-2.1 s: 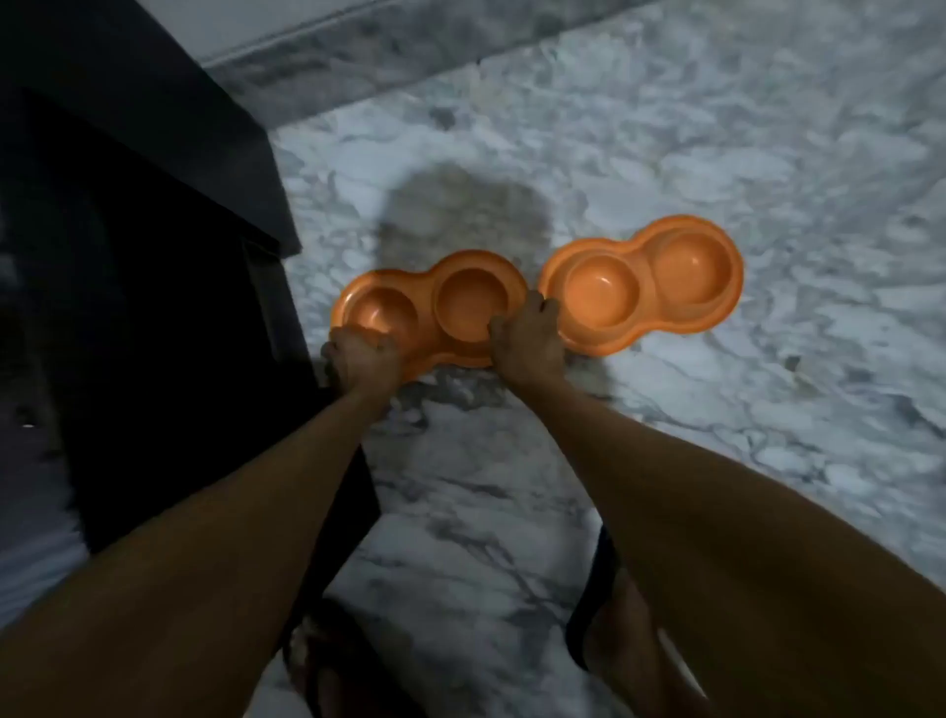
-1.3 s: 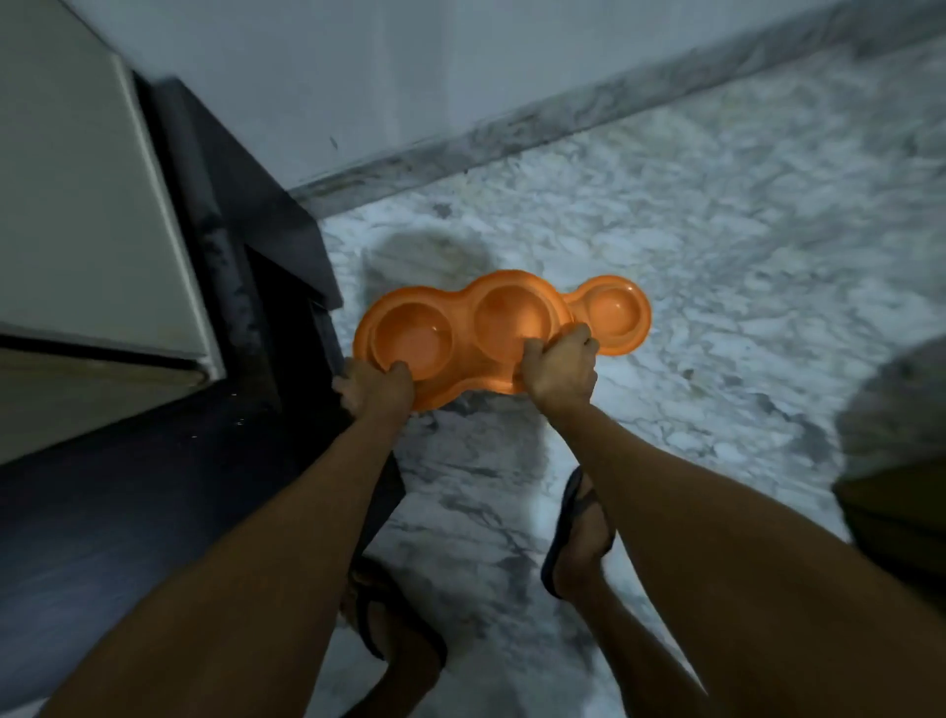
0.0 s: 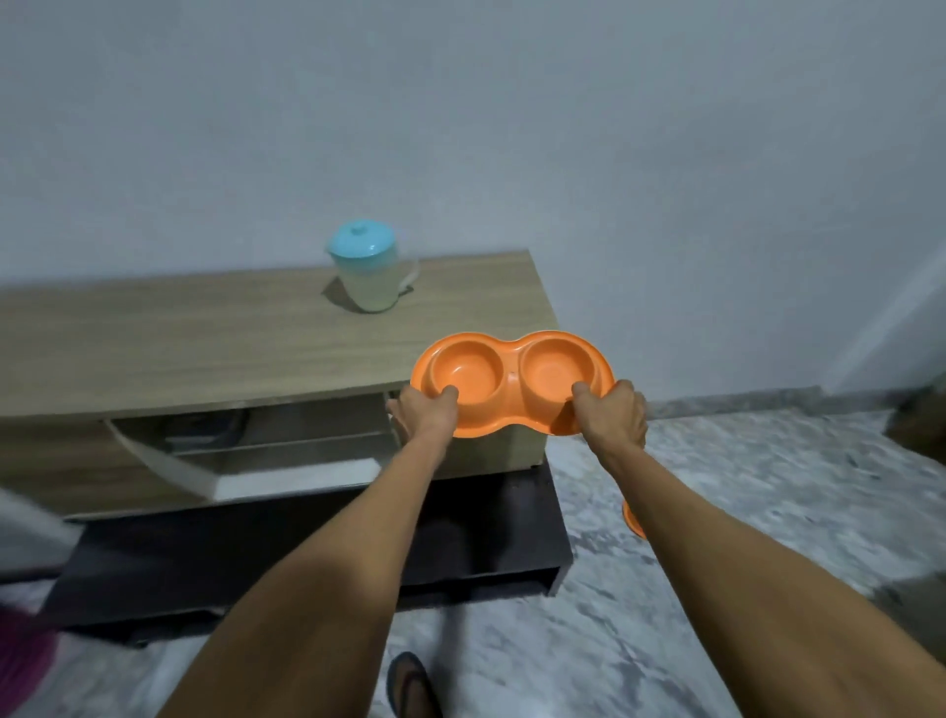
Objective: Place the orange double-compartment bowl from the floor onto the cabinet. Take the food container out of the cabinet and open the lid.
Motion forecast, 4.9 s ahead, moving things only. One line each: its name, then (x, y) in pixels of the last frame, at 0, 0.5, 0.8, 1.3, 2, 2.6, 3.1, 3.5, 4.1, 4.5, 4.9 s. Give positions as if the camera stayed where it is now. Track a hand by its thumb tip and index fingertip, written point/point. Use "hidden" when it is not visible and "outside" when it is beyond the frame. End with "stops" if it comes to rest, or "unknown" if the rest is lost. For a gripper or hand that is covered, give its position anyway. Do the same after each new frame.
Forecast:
orange double pet bowl: (511, 382) (297, 341) (258, 320) (275, 327) stops
clear plastic food container: (204, 431) (204, 431) (204, 431) (204, 431) (204, 431) (204, 431) (210, 435) (189, 455) (36, 455) (56, 369) (101, 333)
clear container lid with label: hidden hidden hidden hidden hidden (179, 423) (203, 419) (183, 439) (28, 431) (50, 347) (98, 315)
left hand: (450, 387)/(423, 393) (233, 347)/(218, 356) (201, 318)/(192, 328) (222, 318)/(211, 340) (86, 417)/(99, 424) (146, 438)/(155, 442) (172, 435)/(175, 437) (159, 447)/(166, 451) outside/(11, 452) (16, 360)/(32, 367) (76, 331)/(84, 335)
right hand: (580, 382)/(609, 393) (339, 331)/(376, 340) (297, 309)/(330, 318) (313, 316)/(343, 327) (252, 394)/(265, 402) (232, 432)/(238, 440) (236, 425)/(248, 426) (218, 434)/(221, 440) (79, 433)/(71, 446) (95, 346)/(93, 358) (135, 314)/(126, 321)

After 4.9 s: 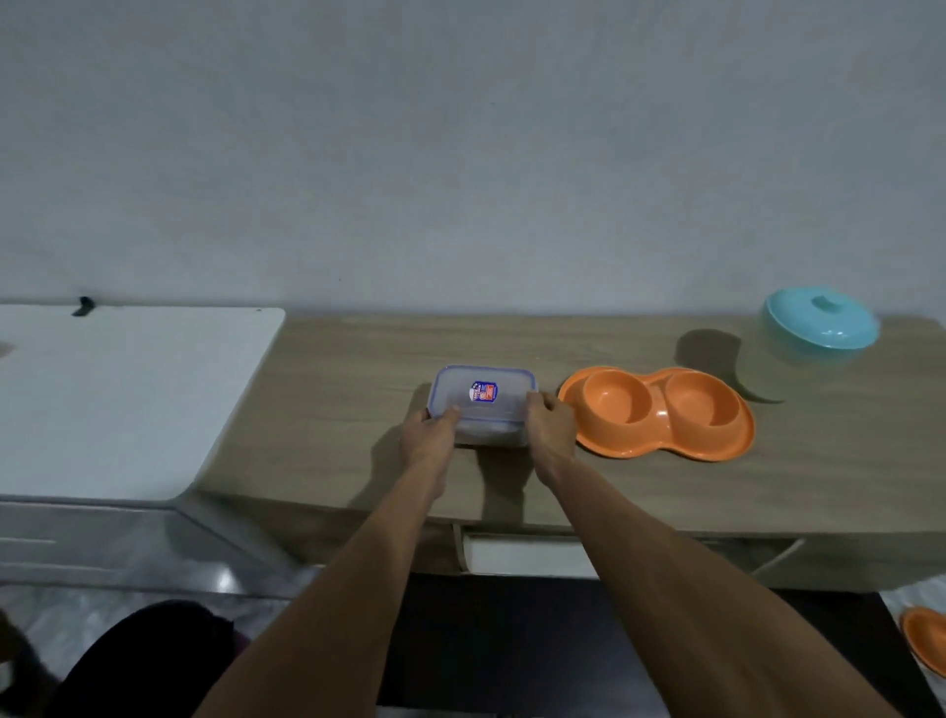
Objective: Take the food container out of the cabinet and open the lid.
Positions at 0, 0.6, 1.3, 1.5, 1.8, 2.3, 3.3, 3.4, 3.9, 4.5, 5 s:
clear container lid with label: (483, 394) (483, 391) (482, 397) (480, 394) (475, 399) (477, 401) (468, 375) (467, 359) (484, 341) (477, 350) (477, 352)
left hand: (458, 411)/(452, 412) (427, 359)/(431, 386) (428, 357)/(425, 388) (418, 358)/(413, 387) (470, 399)/(442, 422) (465, 410)/(448, 423) (422, 393)/(448, 407) (421, 390)/(441, 402) (440, 416)/(445, 418) (442, 413)/(444, 415) (428, 402)/(438, 421)
right hand: (530, 397)/(514, 403) (548, 369)/(535, 387) (548, 369)/(535, 389) (529, 351)/(536, 360) (466, 351)/(475, 368) (461, 352)/(474, 368) (507, 357)/(509, 352) (506, 343)/(510, 336) (524, 334)/(523, 329) (514, 338)/(522, 357) (515, 395)/(522, 401)

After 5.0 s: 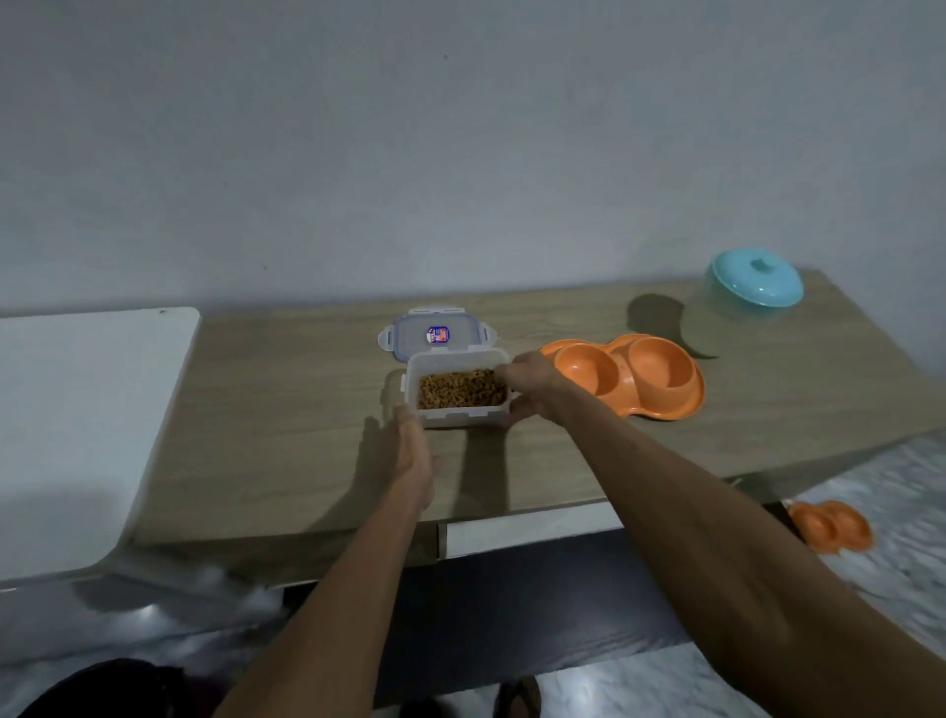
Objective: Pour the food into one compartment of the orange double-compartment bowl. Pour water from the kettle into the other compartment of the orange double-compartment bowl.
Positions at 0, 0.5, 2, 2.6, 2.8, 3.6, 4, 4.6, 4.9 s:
clear plastic food container: (458, 388) (606, 330) (675, 328) (683, 329) (684, 325) (572, 301) (556, 311) stops
left hand: (403, 401)/(410, 417) (549, 402)/(517, 385) (586, 419)/(548, 386) (585, 420)/(547, 386) (585, 420)/(548, 385) (581, 420)/(540, 379) (580, 421)/(540, 378) (661, 385)/(616, 335) (692, 382)/(630, 331)
right hand: (493, 381)/(498, 386) (635, 326)/(640, 336) (664, 331)/(701, 333) (671, 329)/(709, 335) (682, 317)/(712, 330) (603, 291)/(601, 297) (587, 301)/(585, 308) (747, 226)/(740, 249) (819, 241)/(817, 265)

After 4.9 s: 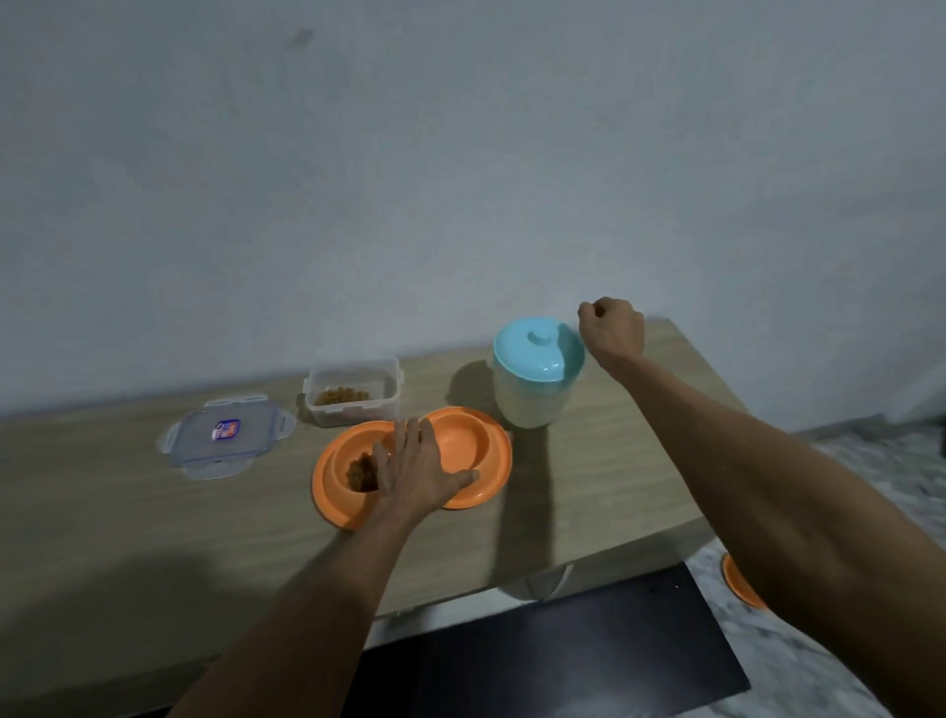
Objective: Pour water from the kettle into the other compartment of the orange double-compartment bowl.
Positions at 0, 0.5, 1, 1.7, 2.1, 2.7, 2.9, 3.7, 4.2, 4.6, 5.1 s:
right hand: (592, 309)/(593, 333) (567, 332)/(569, 350) (572, 346)/(579, 353) (562, 327)/(573, 340) stops

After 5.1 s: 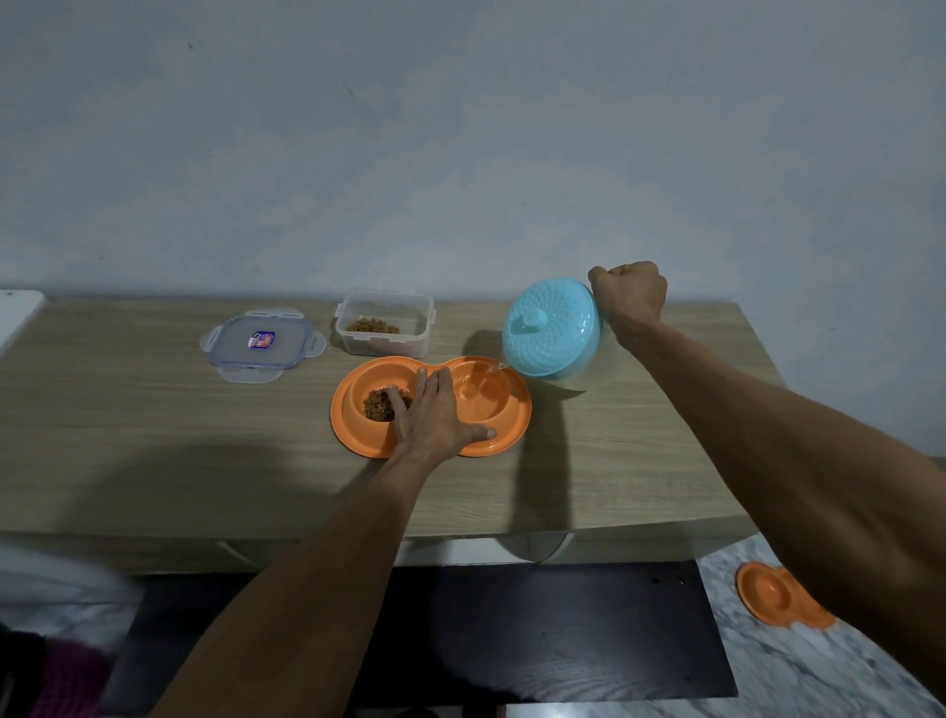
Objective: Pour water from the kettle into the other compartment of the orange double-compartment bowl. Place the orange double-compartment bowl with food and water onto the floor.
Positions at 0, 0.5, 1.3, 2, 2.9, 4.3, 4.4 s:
orange double pet bowl: (430, 406) (430, 406) (430, 406) (436, 406) (505, 441) outside outside
left hand: (495, 428)/(442, 363) (497, 428)/(442, 363) (495, 427)/(441, 364) (378, 376)/(331, 391) (440, 427)/(416, 429) outside/(938, 548) outside/(899, 541)
right hand: (602, 281)/(614, 296) (604, 289)/(624, 297) (608, 301)/(619, 306) (552, 370)/(567, 397) (591, 447)/(606, 468) outside outside

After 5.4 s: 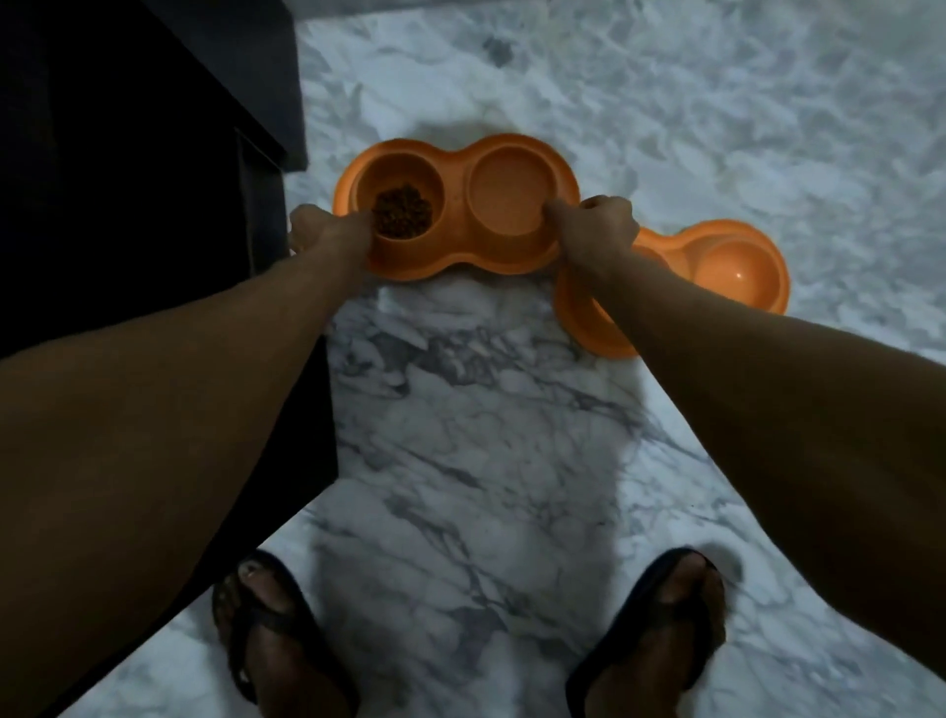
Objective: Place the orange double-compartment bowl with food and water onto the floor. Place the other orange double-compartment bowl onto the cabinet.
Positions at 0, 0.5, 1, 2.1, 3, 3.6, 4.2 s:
orange double pet bowl: (455, 207) (436, 213) (415, 218) (415, 218) (415, 218) hidden hidden

